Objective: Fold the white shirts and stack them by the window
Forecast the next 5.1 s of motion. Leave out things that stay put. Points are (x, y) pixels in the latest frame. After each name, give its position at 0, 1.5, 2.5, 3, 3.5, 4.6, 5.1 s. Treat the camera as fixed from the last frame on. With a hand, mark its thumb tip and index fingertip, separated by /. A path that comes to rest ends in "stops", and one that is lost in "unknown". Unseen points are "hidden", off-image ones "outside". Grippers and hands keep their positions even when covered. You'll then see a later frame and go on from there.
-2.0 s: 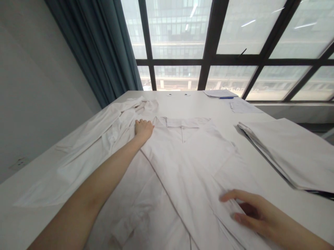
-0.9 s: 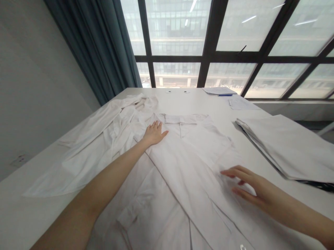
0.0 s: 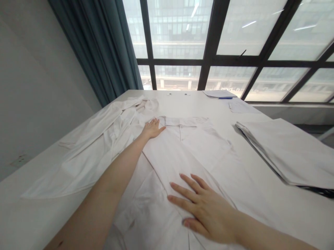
white collared shirt: (178, 179) (180, 180) (180, 180) (179, 181) (182, 183) (180, 192) (180, 197)
left hand: (165, 126)/(159, 120) (157, 141)/(153, 132) (157, 141)/(153, 132) (172, 154)/(175, 147) unknown
right hand: (185, 227)/(168, 198) (198, 135)/(194, 133) (202, 132)/(202, 127) (197, 141)/(195, 135) (209, 136)/(208, 129) (208, 162)/(203, 151) (225, 197)/(214, 177)

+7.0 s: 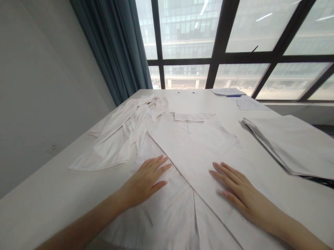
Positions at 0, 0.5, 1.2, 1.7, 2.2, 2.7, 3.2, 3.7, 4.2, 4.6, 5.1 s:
left hand: (165, 180)/(172, 166) (177, 136)/(175, 128) (156, 143)/(158, 136) (169, 157)/(173, 147) (176, 169)/(179, 154) (166, 157)/(166, 145) (167, 158)/(166, 145) unknown
right hand: (222, 193)/(211, 172) (221, 191)/(212, 171) (224, 185)/(217, 169) (227, 182)/(219, 163) (237, 172)/(233, 157) (232, 175)/(223, 161) (233, 159)/(228, 149) (232, 130)/(232, 128) (213, 119)/(216, 119) (212, 116)/(215, 110) (236, 185)/(228, 179)

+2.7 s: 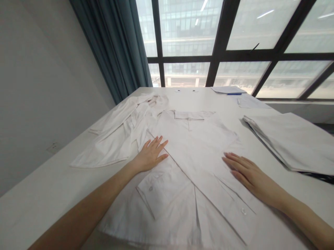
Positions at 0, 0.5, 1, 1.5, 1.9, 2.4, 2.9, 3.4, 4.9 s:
white collared shirt: (189, 174) (189, 173) (189, 172) (190, 171) (189, 171) (188, 177) (188, 178) (193, 184) (194, 187)
right hand: (232, 172)/(223, 158) (233, 156)/(228, 146) (232, 128)/(232, 126) (213, 117)/(216, 116) (213, 113)/(215, 107) (236, 180)/(228, 174) (239, 151)/(234, 152) (272, 185)/(258, 178) (237, 188)/(228, 189)

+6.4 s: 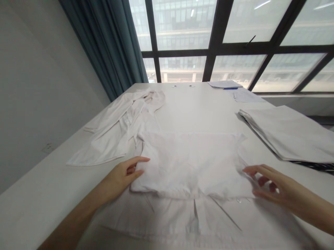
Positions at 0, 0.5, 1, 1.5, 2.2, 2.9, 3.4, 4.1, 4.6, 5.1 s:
left hand: (146, 169)/(148, 162) (136, 180)/(139, 175) (145, 225)/(177, 209) (154, 198)/(173, 194) (166, 213)/(176, 203) (161, 215)/(157, 229) (172, 228)/(173, 217) (144, 159)/(144, 159) (144, 161)/(144, 154) (140, 168)/(144, 156)

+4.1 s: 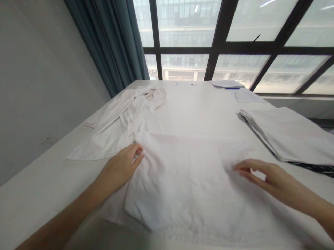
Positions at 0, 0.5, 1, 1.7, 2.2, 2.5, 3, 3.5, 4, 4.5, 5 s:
left hand: (144, 156)/(144, 156) (144, 158)/(144, 151) (140, 165)/(144, 153) (136, 177)/(143, 164) (142, 156)/(146, 154) (140, 131)/(143, 132) (143, 132)/(140, 135) (140, 137)/(139, 133) (135, 142)/(139, 133) (168, 152)/(173, 143) (161, 145)/(163, 135)
right hand: (241, 175)/(237, 175) (245, 170)/(250, 172) unknown

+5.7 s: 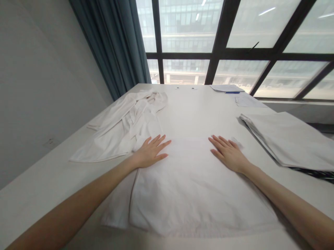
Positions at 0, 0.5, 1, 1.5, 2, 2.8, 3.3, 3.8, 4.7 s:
left hand: (167, 155)/(170, 142) (137, 140)/(137, 138) (140, 144)/(136, 146) (140, 146)/(135, 151) (140, 146)/(130, 153) (138, 146)/(138, 140) (137, 147)/(136, 140) (139, 151)/(138, 140) (138, 145)/(133, 148)
right hand: (212, 150)/(209, 139) (237, 145)/(237, 137) (239, 144)/(238, 138) (240, 144)/(239, 139) (241, 144)/(238, 140) (238, 146)/(237, 139) (238, 147)/(237, 141) (240, 152)/(234, 141) (240, 147)/(237, 144)

